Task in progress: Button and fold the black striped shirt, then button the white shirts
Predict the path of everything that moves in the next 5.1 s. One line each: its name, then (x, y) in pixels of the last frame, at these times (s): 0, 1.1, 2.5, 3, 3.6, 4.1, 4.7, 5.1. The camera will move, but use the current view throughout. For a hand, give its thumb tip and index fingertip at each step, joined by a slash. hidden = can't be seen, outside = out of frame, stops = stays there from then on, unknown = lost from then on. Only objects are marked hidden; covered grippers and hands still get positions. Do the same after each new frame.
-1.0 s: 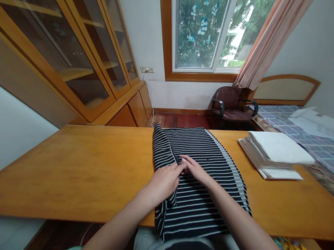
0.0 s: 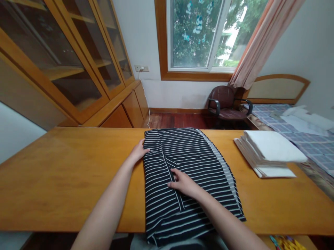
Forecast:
black striped shirt: (189, 182) (174, 183) (180, 183) (181, 182) (181, 182) (174, 182) (164, 180) (163, 180)
left hand: (149, 150)/(146, 139) (144, 138)/(148, 137) (176, 144)/(178, 139) (173, 138)/(171, 132) (152, 159)/(145, 151) (147, 163)/(141, 154) (138, 165)/(132, 156) (139, 161)/(135, 148)
right hand: (168, 185)/(168, 171) (153, 195)/(158, 195) (189, 209)/(191, 199) (190, 211)/(193, 199) (197, 172)/(198, 174) (190, 176)/(190, 179) (190, 185)/(187, 170) (191, 181)/(187, 172)

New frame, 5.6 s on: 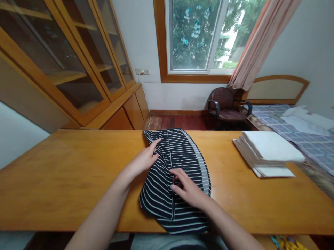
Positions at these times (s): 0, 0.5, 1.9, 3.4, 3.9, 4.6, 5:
black striped shirt: (176, 178) (172, 179) (174, 177) (164, 173) (176, 176) (181, 170) (181, 170)
left hand: (157, 154)/(161, 139) (142, 170)/(140, 158) (138, 157)/(138, 154) (138, 129)/(140, 130) (165, 127)/(166, 123) (153, 151)/(150, 151) (152, 147)/(153, 145)
right hand: (173, 187)/(169, 172) (162, 199)/(156, 189) (156, 196)/(160, 198) (174, 201)/(168, 208) (207, 192)/(202, 186) (220, 161)/(220, 155) (218, 160)/(221, 149)

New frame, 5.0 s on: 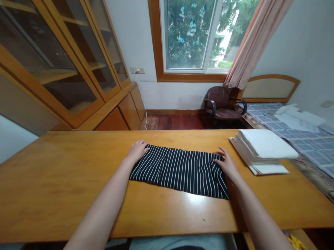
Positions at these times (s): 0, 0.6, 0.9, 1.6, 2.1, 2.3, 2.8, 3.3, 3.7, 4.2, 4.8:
black striped shirt: (178, 170) (176, 167) (175, 167) (172, 166) stops
left hand: (149, 148)/(149, 146) (139, 146)/(137, 149) (136, 149)/(135, 150) (129, 150)/(129, 152) (170, 156)/(170, 148) (156, 154)/(155, 146) (138, 154)/(135, 148) (152, 148)/(152, 149) (147, 148)/(147, 150) (134, 151)/(134, 146) (153, 152)/(155, 145)
right hand: (215, 159)/(219, 147) (220, 150)/(223, 143) (219, 148)/(219, 149) (217, 146)/(214, 144) (175, 159)/(174, 150) (188, 155)/(189, 147) (207, 150)/(207, 143) (181, 156)/(179, 148) (184, 156)/(182, 149) (196, 153)/(197, 146) (192, 152)/(191, 144)

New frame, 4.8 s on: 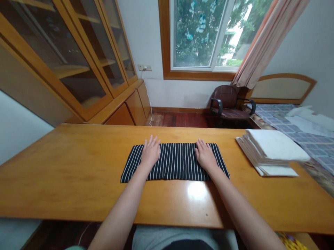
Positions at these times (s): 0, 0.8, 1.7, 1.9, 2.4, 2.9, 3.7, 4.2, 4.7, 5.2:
black striped shirt: (176, 162) (176, 162) (176, 162) (176, 162) (176, 162) (175, 162) (172, 161) (182, 160) (188, 160) (187, 161)
left hand: (158, 147)/(160, 141) (149, 149)/(145, 143) (171, 158)/(170, 148) (160, 157)/(158, 148) (135, 157)/(132, 150) (133, 162)/(128, 154) (130, 152)/(127, 140) (164, 149)/(172, 137) (170, 176)/(174, 164) (159, 173)/(168, 163)
right hand: (196, 149)/(196, 142) (205, 151)/(208, 144) (182, 162)/(183, 152) (197, 159)/(198, 150) (211, 160)/(211, 151) (212, 160)/(212, 152) (209, 162)/(207, 155) (209, 162)/(207, 155) (198, 158)/(195, 155) (180, 164)/(181, 151)

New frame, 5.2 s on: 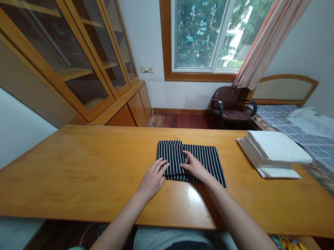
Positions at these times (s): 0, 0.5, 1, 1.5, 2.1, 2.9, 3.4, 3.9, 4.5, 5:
black striped shirt: (189, 162) (190, 162) (190, 162) (189, 163) (187, 163) (172, 161) (180, 160) (184, 160) (183, 164) (188, 160)
left hand: (161, 174)/(170, 164) (156, 174)/(167, 166) (174, 162)/(177, 154) (178, 155)/(181, 146) (160, 157)/(152, 147) (147, 151)/(145, 138) (163, 151)/(171, 137) (195, 166)/(200, 154) (177, 171)/(174, 156) (176, 178)/(182, 163)
right hand: (181, 165)/(183, 152) (182, 171)/(180, 161) (181, 175)/(177, 166) (187, 180)/(182, 174) (202, 172)/(197, 171) (194, 179)/(188, 175) (170, 177)/(165, 170) (194, 177)/(187, 176) (189, 160)/(194, 149) (194, 156)/(197, 145)

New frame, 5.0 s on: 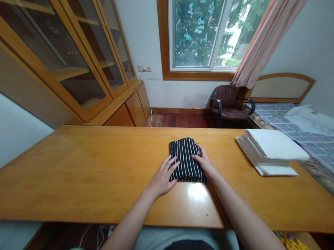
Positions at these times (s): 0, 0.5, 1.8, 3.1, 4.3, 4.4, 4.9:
black striped shirt: (186, 160) (189, 160) (193, 160) (194, 161) (179, 174) (179, 174) (176, 175)
left hand: (175, 178)/(180, 163) (169, 173)/(178, 162) (180, 183)/(187, 171) (182, 187)/(190, 175) (177, 154)/(178, 148) (177, 153)/(176, 149) (163, 155)/(162, 158)
right hand: (193, 155)/(195, 144) (200, 158)/(201, 144) (204, 155)/(206, 145) (207, 152)/(208, 143) (195, 168)/(190, 158) (199, 166)/(194, 160) (199, 174)/(194, 166)

